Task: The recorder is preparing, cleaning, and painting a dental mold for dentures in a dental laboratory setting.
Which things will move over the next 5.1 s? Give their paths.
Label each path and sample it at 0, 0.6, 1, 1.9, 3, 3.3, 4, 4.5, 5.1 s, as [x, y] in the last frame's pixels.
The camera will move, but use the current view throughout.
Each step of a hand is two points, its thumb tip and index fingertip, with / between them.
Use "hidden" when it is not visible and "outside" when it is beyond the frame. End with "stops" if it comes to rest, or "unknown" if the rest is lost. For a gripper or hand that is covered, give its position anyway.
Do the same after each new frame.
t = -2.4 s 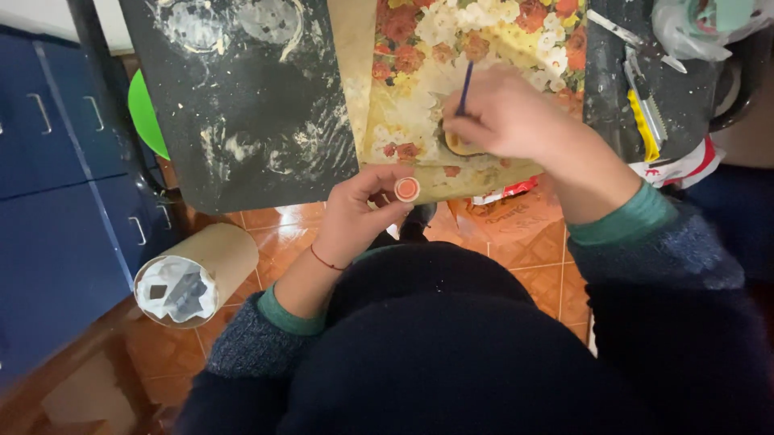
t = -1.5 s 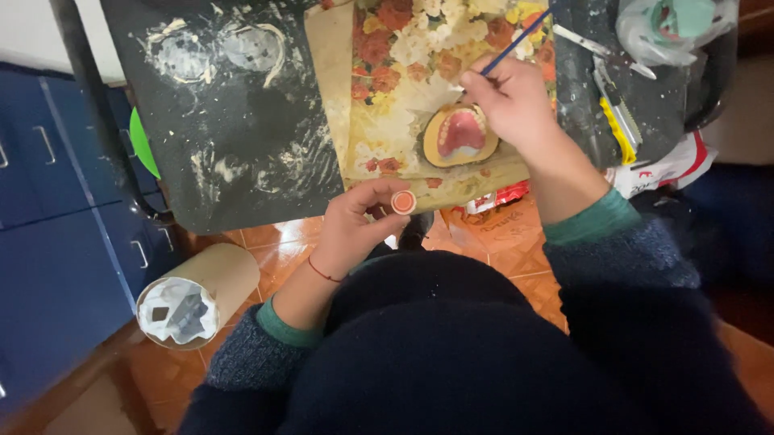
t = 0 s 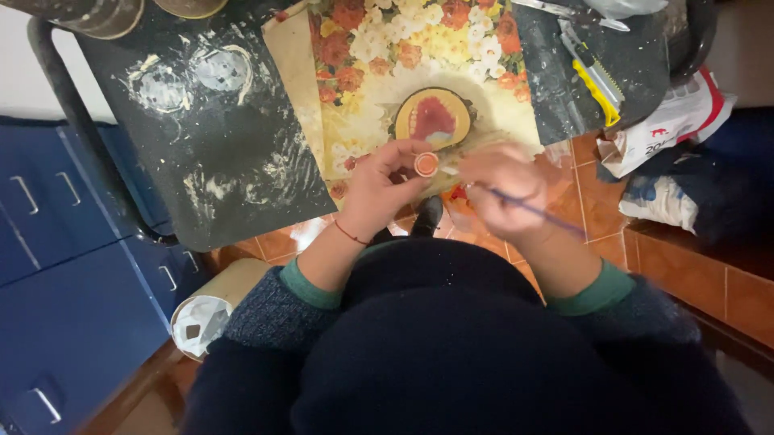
blue-handled paintbrush: [518, 203] [470, 157] [501, 152] [476, 163] [517, 122] [513, 167] [493, 87] [498, 194] [390, 97]
small bottle with pink top: [426, 164] [386, 171] [390, 181] [402, 182] [410, 182] [408, 178] [399, 181] [398, 173] [375, 172]
left hand: [426, 181]/[426, 149] [390, 186]/[388, 159] [391, 195]/[392, 170] [402, 194]/[404, 168] [411, 196]/[413, 172] [410, 194]/[411, 168] [400, 194]/[399, 170] [396, 187]/[397, 159] [377, 187]/[374, 161]
right hand: [473, 176]/[466, 172] [442, 151]/[443, 149] [456, 142]/[454, 143] [454, 155]/[454, 155] [480, 122]/[478, 122] [484, 146]/[483, 148] [464, 89]/[461, 90] [447, 182]/[442, 180] [386, 126]/[405, 126]

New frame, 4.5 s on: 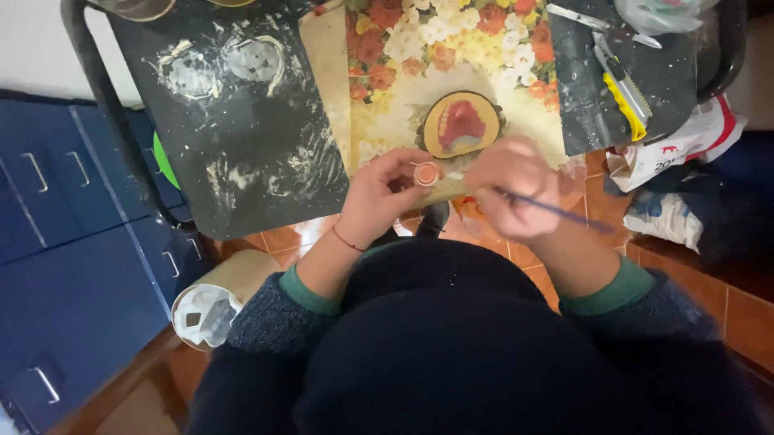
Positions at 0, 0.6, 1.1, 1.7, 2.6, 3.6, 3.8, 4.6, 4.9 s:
blue-handled paintbrush: [532, 203] [424, 99] [445, 58] [543, 141] [563, 125] [516, 145] [548, 139] [751, 276] outside
small bottle with pink top: [426, 175] [401, 172] [390, 177] [402, 171] [410, 180] [349, 157] [315, 153] hidden hidden
left hand: [423, 188]/[425, 161] [402, 188]/[402, 161] [393, 192]/[391, 165] [405, 187]/[403, 160] [410, 197]/[410, 169] [362, 171]/[348, 150] [327, 164]/[311, 147] [353, 136]/[356, 116] [501, 165]/[505, 140]
right hand: [480, 187]/[476, 185] [418, 127]/[436, 129] [427, 88]/[435, 90] [509, 129]/[509, 128] [528, 124]/[520, 130] [491, 143]/[493, 156] [516, 133]/[513, 131] [738, 249]/[740, 245] outside

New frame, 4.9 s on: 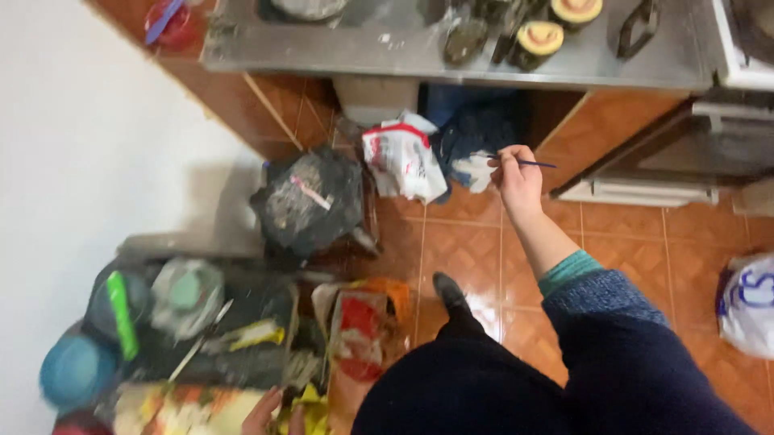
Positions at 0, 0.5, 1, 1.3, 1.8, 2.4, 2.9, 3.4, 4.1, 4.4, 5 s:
blue-handled paintbrush: [520, 162] [477, 40] [472, 30] [458, 87] [427, 223] outside outside outside outside outside outside
brass dental flask ring: [464, 42] [463, 30] [457, 27] [461, 23] [437, 11] outside outside outside outside outside outside
left hand: [299, 403]/[279, 395] [387, 281]/[371, 266] [392, 257]/[379, 244] [389, 259]/[376, 246] [390, 271]/[374, 261] outside outside outside unknown
right hand: [501, 152]/[495, 153] [467, 33]/[468, 39] [463, 31]/[467, 37] [447, 61]/[458, 53] [439, 58]/[443, 47] outside outside outside outside outside outside

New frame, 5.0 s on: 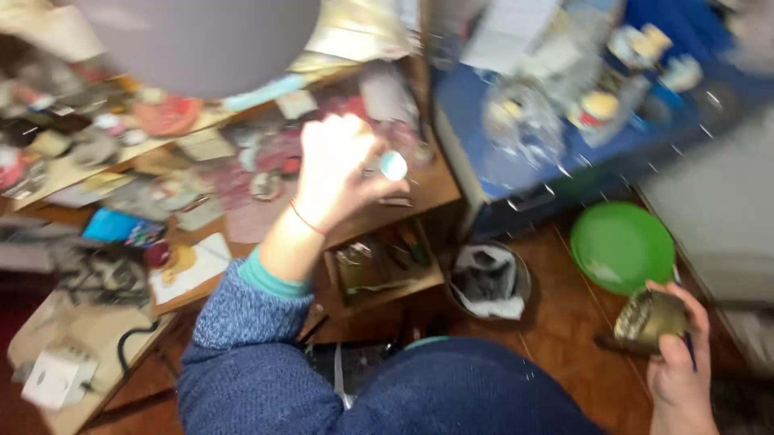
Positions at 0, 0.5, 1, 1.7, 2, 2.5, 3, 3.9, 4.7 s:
blue-handled paintbrush: [687, 344] outside outside outside outside outside outside outside outside
brass dental flask ring: [649, 323] outside outside outside outside outside outside outside outside
small bottle with light blue top: [392, 166] outside outside outside stops
left hand: [403, 180]/[380, 152] outside outside outside outside outside outside outside outside
right hand: [670, 337]/[676, 297] outside outside outside outside outside outside outside outside

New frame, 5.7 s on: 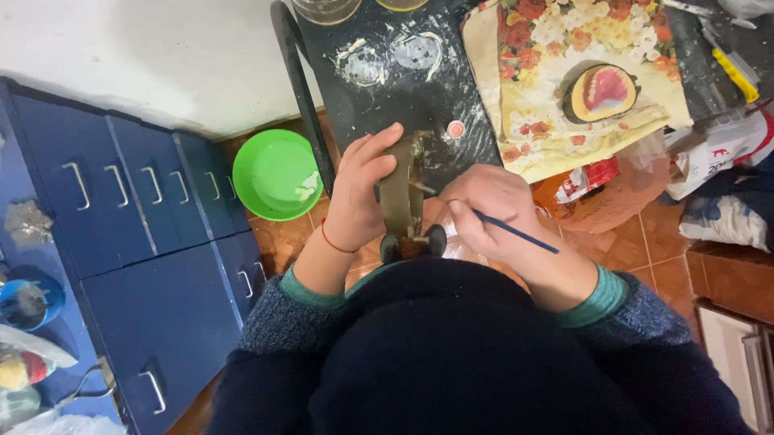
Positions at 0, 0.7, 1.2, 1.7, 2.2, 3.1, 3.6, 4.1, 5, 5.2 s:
blue-handled paintbrush: [486, 219] [484, 186] [443, 180] [456, 158] [460, 158] [467, 205] [464, 208] [477, 207] [468, 228] [472, 229]
brass dental flask ring: [400, 187] [409, 192] [400, 196] [358, 175] [363, 171] [385, 183] [387, 189] [388, 182] [393, 192] [395, 193]
left hand: [421, 194]/[391, 158] [402, 189]/[398, 170] [386, 236]/[400, 159] [363, 215]/[348, 142] [363, 207]/[352, 141] [373, 219]/[381, 151] [373, 224]/[384, 154] [382, 222]/[383, 147] [399, 245]/[377, 147] [400, 245]/[377, 150]
right hand: [450, 190]/[448, 190] [465, 183]/[454, 158] [414, 240]/[422, 172] [439, 156]/[435, 151] [440, 153]/[441, 153] [431, 193]/[429, 196] [423, 201]/[424, 201] [441, 201]/[441, 202] [433, 213]/[430, 212] [434, 212]/[429, 210]

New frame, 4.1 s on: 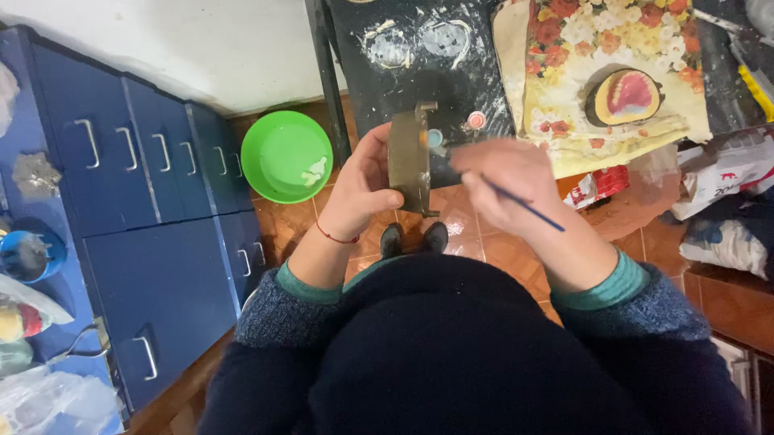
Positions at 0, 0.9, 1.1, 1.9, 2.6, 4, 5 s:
blue-handled paintbrush: [499, 191] [488, 211] [492, 212] [511, 204] [486, 174] [482, 149] [488, 198]
brass dental flask ring: [410, 161] [414, 171] [416, 173] [412, 171] [443, 181] [397, 167] [409, 169]
left hand: [402, 198]/[407, 127] [414, 225]/[403, 125] [416, 226]/[403, 128] [421, 214]/[402, 128] [422, 199]/[430, 162] [377, 161]/[401, 140] [384, 147]/[420, 143]
right hand: [464, 182]/[463, 183] [454, 194]/[452, 192] [455, 193]/[451, 190] [480, 179]/[476, 179] [484, 174]/[459, 155] [465, 146]/[460, 142] [456, 176]/[456, 181]

